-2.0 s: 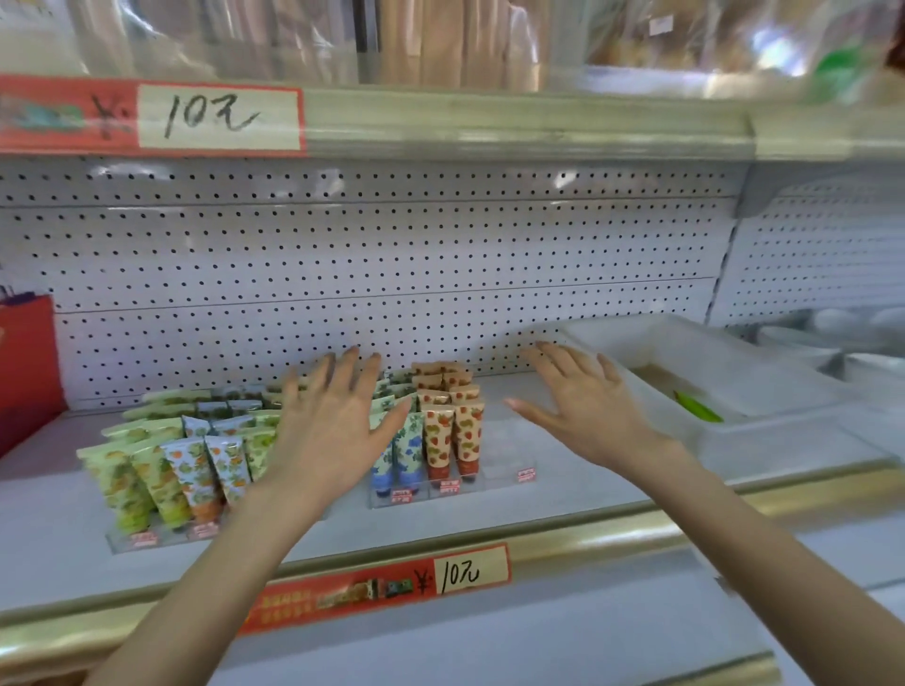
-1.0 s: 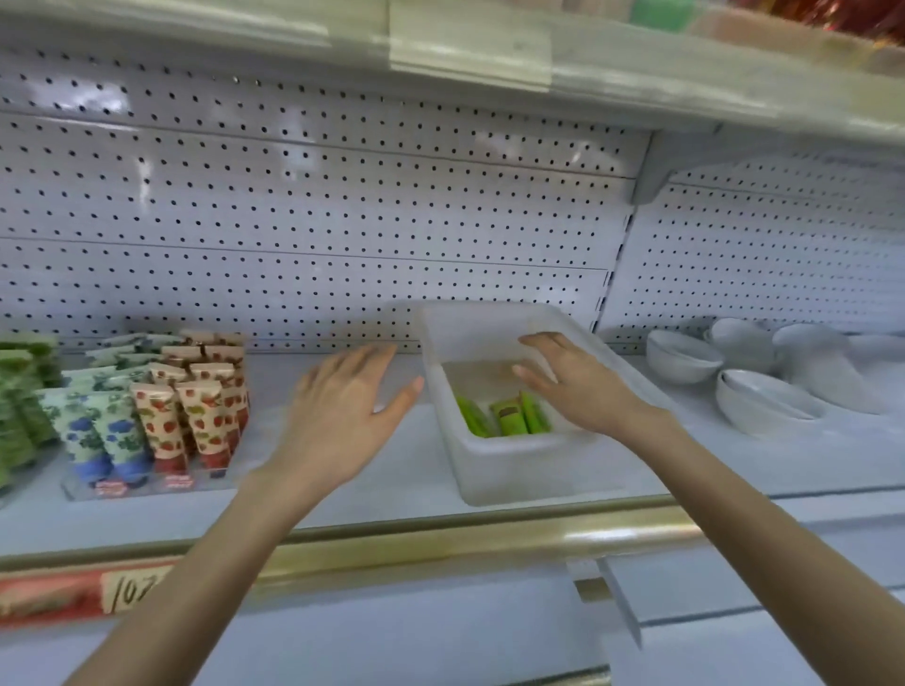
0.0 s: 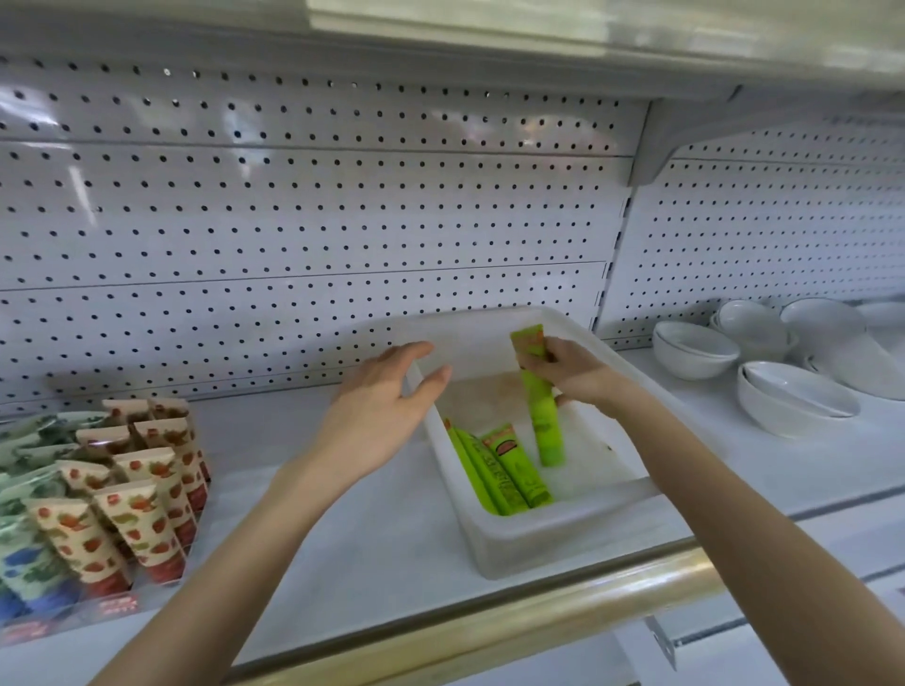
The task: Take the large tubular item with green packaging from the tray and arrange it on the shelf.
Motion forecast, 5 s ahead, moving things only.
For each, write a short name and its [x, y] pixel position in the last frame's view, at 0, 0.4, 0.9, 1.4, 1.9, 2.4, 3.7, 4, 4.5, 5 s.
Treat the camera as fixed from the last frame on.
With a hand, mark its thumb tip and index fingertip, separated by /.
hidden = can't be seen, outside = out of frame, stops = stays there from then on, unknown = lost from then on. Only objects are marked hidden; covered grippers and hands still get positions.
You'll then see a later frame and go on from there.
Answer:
large green tube: [539, 396] [511, 350] [488, 338] [411, 359] [349, 375] [146, 395] outside outside outside outside
large green tube: [518, 467] [518, 467] [518, 467] [523, 465] [523, 438] [488, 345] [57, 437] [74, 438] outside outside
left hand: [443, 364]/[439, 335] [505, 365]/[495, 345] [499, 350]/[491, 345] [420, 373]/[413, 345] [356, 379]/[357, 361] [161, 399]/[173, 367] outside outside outside/[17, 330] [68, 399]/[101, 353]
right hand: [519, 354]/[517, 357] [526, 308]/[504, 302] [531, 291]/[502, 310] [503, 463]/[502, 446] [487, 406]/[482, 389] [453, 272]/[449, 260] [234, 379]/[253, 368] [236, 386]/[257, 369] [253, 324]/[258, 296] [100, 296]/[125, 277]

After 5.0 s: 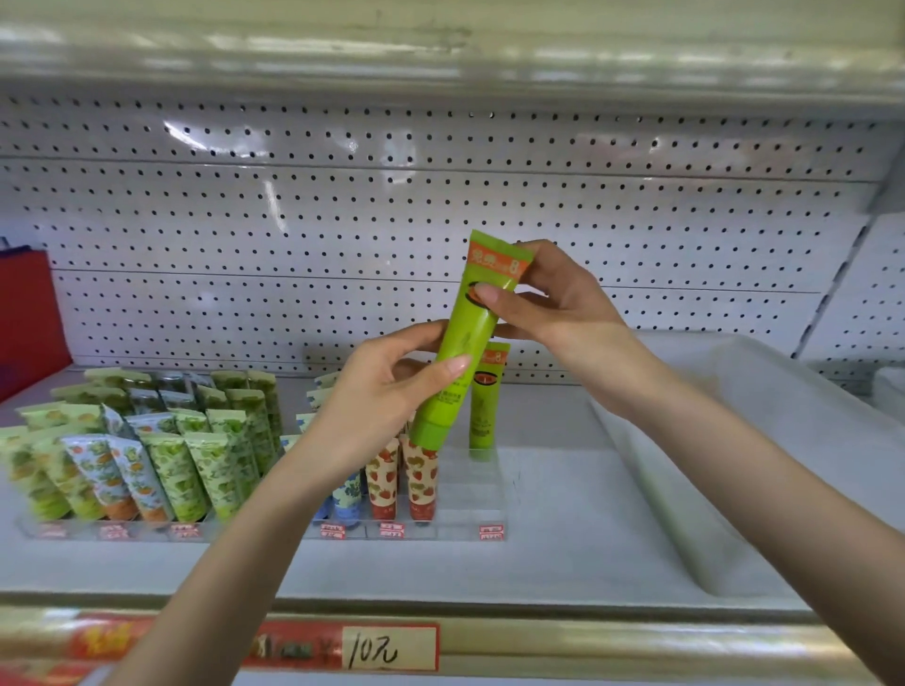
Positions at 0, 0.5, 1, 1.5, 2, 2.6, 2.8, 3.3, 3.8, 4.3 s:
large green tube: [468, 339] [497, 348] [487, 345] [487, 339] [512, 354] [484, 403] [486, 404] [483, 414] [490, 403] [490, 403]
left hand: [470, 358]/[484, 328] [416, 391]/[395, 330] [411, 415]/[404, 359] [404, 417]/[407, 368] [385, 411]/[384, 361] [369, 413]/[364, 361] [366, 417]/[362, 363] [357, 429]/[354, 369] [424, 436]/[423, 364] [706, 444]/[655, 365]
right hand: [479, 286]/[487, 273] [508, 311]/[522, 298] [502, 312]/[513, 301] [503, 307]/[514, 293] [518, 326]/[530, 308] [483, 377]/[494, 352] [487, 380]/[498, 354] [486, 393]/[491, 364] [608, 352]/[602, 342] [741, 428]/[728, 400]

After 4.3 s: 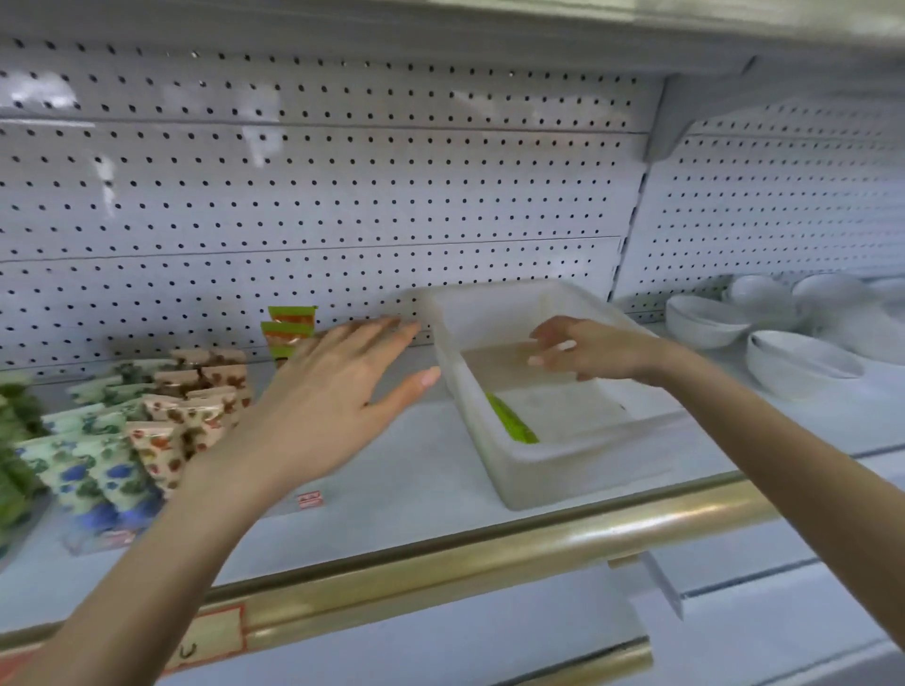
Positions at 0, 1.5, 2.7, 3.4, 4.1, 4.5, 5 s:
large green tube: hidden [511, 284] [418, 326] [96, 352] outside outside [104, 385]
large green tube: [511, 420] [511, 420] [506, 347] [336, 310] [223, 405] [237, 414] [143, 394]
left hand: [431, 373]/[424, 308] [510, 312]/[508, 306] [428, 358]/[419, 326] [136, 396]/[141, 360] outside/[1, 390] [29, 432]/[37, 370] [113, 445]/[121, 387]
right hand: [530, 360]/[528, 337] [535, 229]/[505, 238] [474, 323]/[468, 302] [346, 282]/[345, 248] [272, 371]/[301, 339] [273, 392]/[300, 362] [308, 325]/[301, 321]

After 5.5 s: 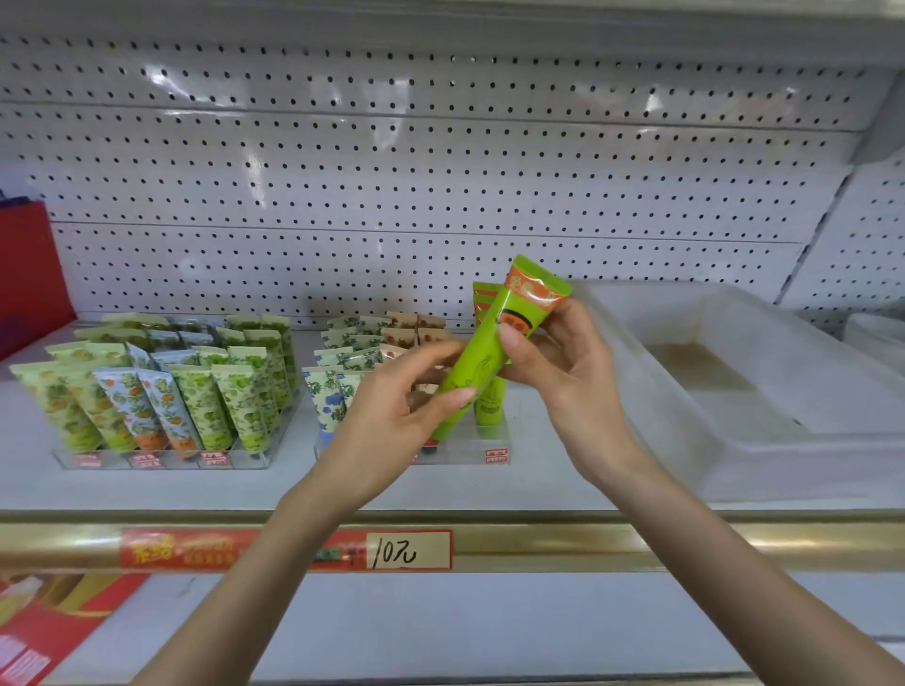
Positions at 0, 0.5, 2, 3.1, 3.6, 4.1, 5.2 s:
large green tube: [495, 344] [520, 360] [486, 371] stops
left hand: [475, 386]/[485, 342] [398, 383]/[391, 340] [383, 369]/[384, 358] [404, 367]/[404, 349] [404, 370]/[418, 356] [417, 364]/[424, 364] [394, 365]/[398, 361]
right hand: [492, 330]/[506, 309] [516, 344]/[538, 318] [418, 398]/[432, 360] [418, 377]/[424, 362] [417, 387]/[426, 360] [429, 389]/[432, 353] [450, 377]/[444, 381]

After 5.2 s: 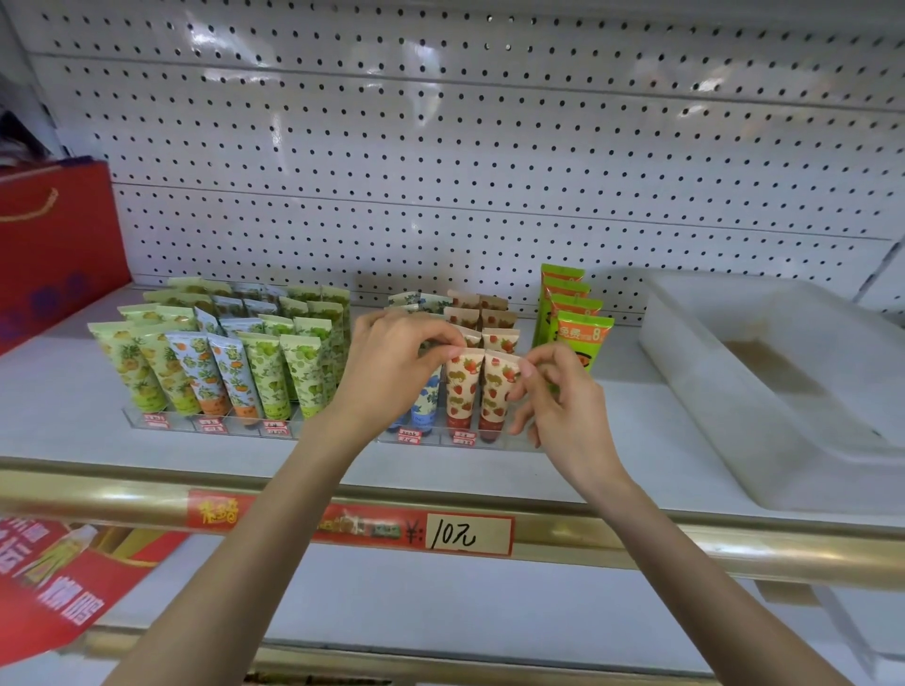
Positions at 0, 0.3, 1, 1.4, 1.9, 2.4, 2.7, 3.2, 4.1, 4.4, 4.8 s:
left hand: [465, 346]/[468, 343] [468, 347]/[471, 342] [461, 311]/[466, 304] [469, 320]/[469, 306] [469, 325]/[466, 317] [473, 325]/[466, 323] [469, 326]/[463, 323] [462, 264]/[460, 264] [472, 281]/[460, 287] [473, 281]/[463, 286] [472, 276]/[460, 279]
right hand: [523, 362]/[518, 366] [523, 363]/[519, 362] [571, 240]/[566, 256] [511, 299]/[509, 295] [488, 325]/[494, 318] [493, 335]/[505, 328] [485, 336]/[496, 329] [487, 281]/[493, 282] [495, 296]/[497, 294] [492, 297]/[497, 295] [490, 292]/[493, 286]

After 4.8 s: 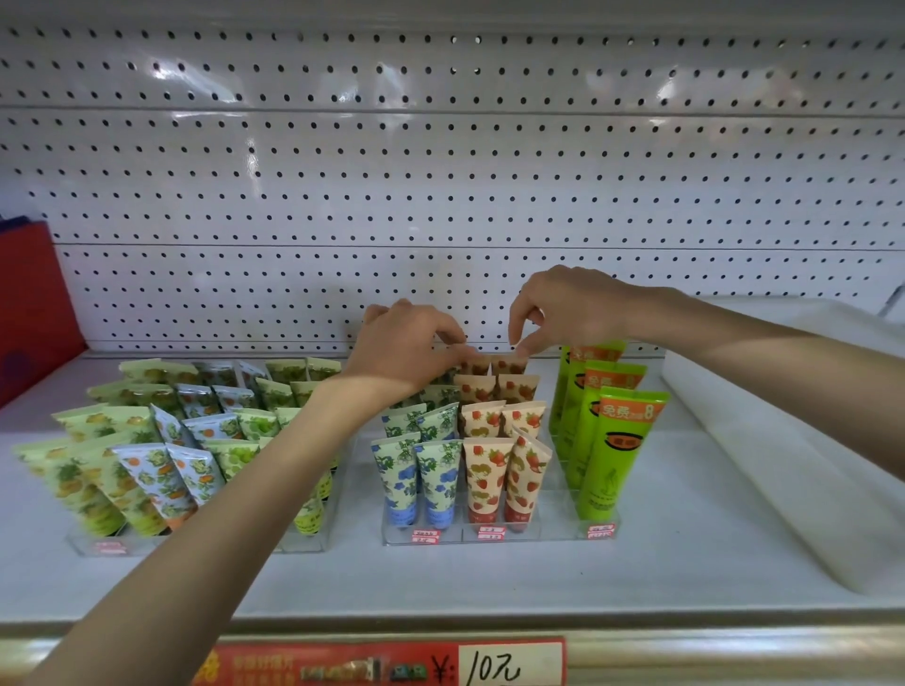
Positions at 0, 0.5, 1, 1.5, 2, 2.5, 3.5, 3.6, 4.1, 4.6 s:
left hand: [484, 337]/[468, 337] [500, 389]/[492, 380] [519, 428]/[507, 409] [499, 442]/[496, 436] [463, 404]/[457, 402] [401, 399]/[403, 395] [398, 399]/[396, 399] [401, 402]/[398, 400] [397, 382]/[392, 379] [410, 368]/[407, 367]
right hand: [506, 354]/[508, 343] [514, 401]/[522, 392] [507, 423]/[525, 414] [526, 427]/[536, 426] [523, 435]/[519, 422] [446, 396]/[445, 393] [416, 409]/[433, 405] [417, 408]/[435, 403] [427, 365]/[436, 371] [429, 387]/[434, 383]

